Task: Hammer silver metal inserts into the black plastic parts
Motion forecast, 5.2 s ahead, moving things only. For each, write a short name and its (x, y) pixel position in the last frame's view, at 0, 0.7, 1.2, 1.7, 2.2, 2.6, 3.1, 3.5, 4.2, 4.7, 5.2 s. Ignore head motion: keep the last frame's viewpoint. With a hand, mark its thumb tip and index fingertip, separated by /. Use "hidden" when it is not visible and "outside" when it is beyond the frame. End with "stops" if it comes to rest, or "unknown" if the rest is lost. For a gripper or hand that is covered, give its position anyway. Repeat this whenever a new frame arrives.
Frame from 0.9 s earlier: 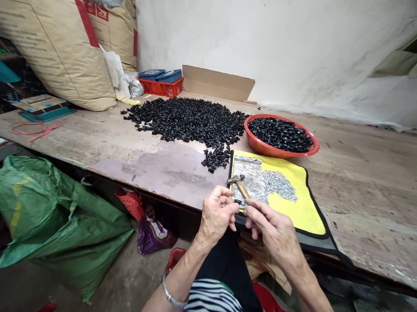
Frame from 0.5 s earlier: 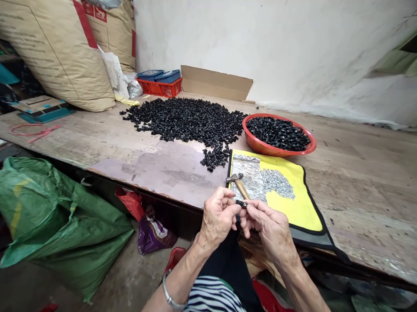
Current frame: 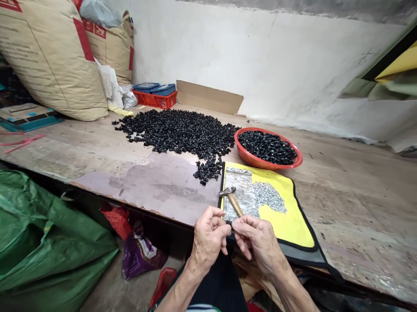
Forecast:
black plastic part: hidden hidden hidden hidden (224, 192) (237, 217) (239, 226) stops
silver metal insert: hidden hidden hidden hidden (249, 211) (238, 219) (246, 227) hidden hidden hidden hidden
left hand: (230, 224)/(224, 216) (204, 210)/(200, 209) (198, 187)/(199, 188) (209, 181)/(207, 184) (226, 188)/(221, 190) (239, 217)/(236, 213) (245, 229)/(237, 225) (244, 229)/(236, 224) (241, 235)/(238, 229) (240, 234)/(237, 233) (240, 228)/(239, 228)
right hand: (233, 220)/(237, 234) (248, 197)/(246, 195) (245, 196)/(244, 200) (246, 196)/(246, 200) (253, 210)/(254, 219) (240, 223)/(239, 229) (248, 227)/(247, 232) (244, 226)/(245, 234) (240, 228)/(242, 226) (239, 231)/(243, 230) (240, 226)/(243, 226)

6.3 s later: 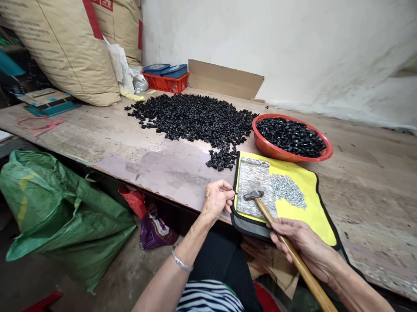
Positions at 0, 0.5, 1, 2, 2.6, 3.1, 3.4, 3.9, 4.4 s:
wooden-handled hammer: (280, 234) (271, 213) (270, 204) (269, 204) (258, 205) (268, 206) (264, 205) (276, 232) (276, 232)
black plastic part: (235, 192) (241, 192) (240, 192) (240, 191) (238, 191) (238, 190) (235, 196) (250, 216) (258, 227)
left hand: (237, 193)/(232, 192) (241, 193)/(239, 192) (239, 195)/(238, 192) (237, 196)/(237, 193) (237, 195)/(237, 193) (238, 195)/(236, 192) (235, 198)/(230, 197) (248, 217)/(241, 215) (251, 230)/(257, 243)
right hand: (269, 224)/(273, 230) (271, 217)/(270, 222) (273, 216)/(273, 205) (271, 219)/(271, 205) (268, 216)/(269, 204) (266, 212)/(266, 204) (267, 213)/(262, 202) (259, 217)/(252, 217) (263, 231)/(256, 221)

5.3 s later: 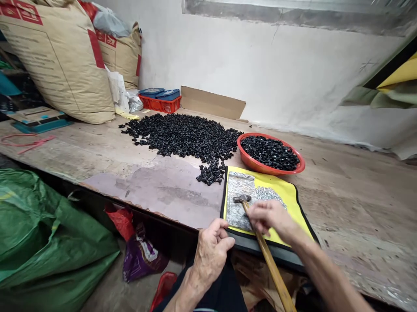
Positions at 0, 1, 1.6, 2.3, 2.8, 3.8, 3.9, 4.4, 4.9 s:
wooden-handled hammer: (264, 247) (264, 247) (264, 247) (264, 247) (264, 247) (264, 247) (264, 247) (264, 247) (256, 229)
black plastic part: hidden hidden (230, 207) (238, 223) (236, 224) (235, 230) (236, 231) (234, 224) (227, 204)
silver metal insert: hidden hidden (259, 218) (240, 223) hidden hidden hidden hidden hidden
left hand: (229, 240)/(231, 234) (222, 179)/(223, 181) (232, 207)/(225, 209) (242, 227)/(236, 224) (240, 226)/(233, 224) (237, 231)/(232, 230) (238, 232)/(232, 231) (236, 223)/(230, 222) (228, 205)/(224, 204)
right hand: (249, 208)/(253, 213) (268, 200)/(265, 203) (262, 215)/(261, 222) (241, 225)/(243, 227) (238, 226)/(241, 227) (238, 232)/(239, 232) (238, 232)/(239, 233) (240, 221)/(240, 220) (254, 234)/(259, 236)

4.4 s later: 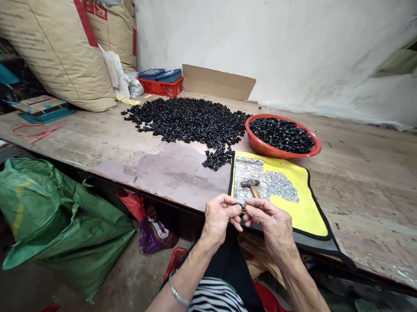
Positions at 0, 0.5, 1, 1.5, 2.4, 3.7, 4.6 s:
wooden-handled hammer: (255, 192) (264, 212) (271, 219) (267, 207) (268, 202) (253, 207) (262, 207)
black plastic part: (243, 207) (235, 189) (236, 190) (234, 190) (235, 191) (234, 190) (236, 203)
left hand: (245, 206)/(238, 205) (236, 189)/(231, 188) (235, 194)/(234, 190) (234, 195)/(233, 193) (235, 195)/(232, 192) (234, 195)/(232, 192) (233, 206)/(234, 206)
right hand: (249, 205)/(248, 204) (262, 217)/(267, 219) (265, 219)/(266, 229) (268, 221)/(267, 211) (270, 220)/(271, 206) (263, 221)/(265, 209) (263, 213)/(260, 210)

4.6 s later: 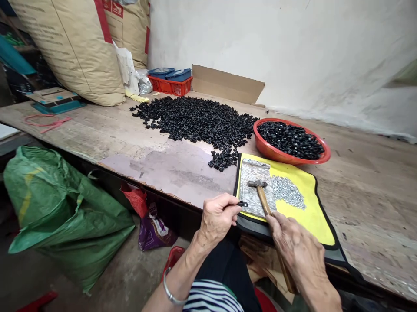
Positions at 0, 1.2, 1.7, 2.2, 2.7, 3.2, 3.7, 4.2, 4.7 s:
wooden-handled hammer: (267, 210) (265, 197) stops
black plastic part: hidden hidden hidden hidden (221, 170) (238, 192) (252, 210) (254, 212) (254, 213)
silver metal insert: hidden hidden hidden hidden (283, 203) (265, 214) (264, 216) (257, 214) hidden
left hand: (240, 207)/(241, 207) (249, 215)/(247, 211) (213, 192)/(210, 192) (222, 172)/(223, 167) (223, 171)/(223, 171) (237, 187)/(234, 188) (256, 213)/(247, 208) (259, 216)/(251, 211) (261, 217)/(251, 214)
right hand: (269, 216)/(265, 213) (306, 145)/(301, 153) (279, 199)/(277, 198) (284, 200)/(286, 205) (282, 205)/(282, 210) (265, 214)/(265, 220) (268, 217)/(267, 220) (260, 215)/(256, 216) (259, 214)/(259, 214)

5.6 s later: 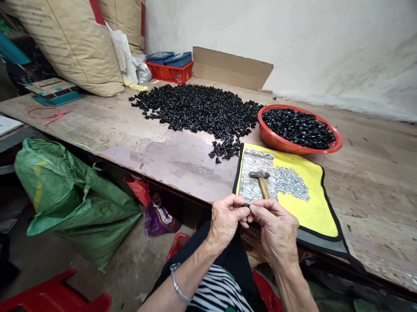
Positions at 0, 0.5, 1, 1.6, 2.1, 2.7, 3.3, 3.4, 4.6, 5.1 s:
wooden-handled hammer: (264, 188) (264, 188) (274, 222) (270, 210) (281, 205) (272, 207) (259, 206) (270, 205) (267, 208) (267, 187)
black plastic part: (247, 205) (245, 195) (241, 182) (241, 184) (240, 184) (241, 185) (240, 185) (241, 185) (238, 189) (246, 201)
left hand: (254, 208)/(250, 207) (251, 196)/(244, 195) (242, 186)/(240, 184) (239, 188)/(239, 186) (239, 189)/(238, 186) (239, 189)/(238, 184) (239, 189)/(237, 182) (239, 189)/(236, 182) (238, 193)/(231, 183) (247, 204)/(242, 193)
right hand: (251, 204)/(255, 205) (263, 199)/(263, 196) (263, 214)/(272, 216) (270, 221)/(269, 226) (276, 220)/(277, 211) (277, 222)/(278, 214) (272, 223)/(274, 210) (271, 224)/(274, 210) (270, 209)/(267, 207) (251, 202)/(249, 213)

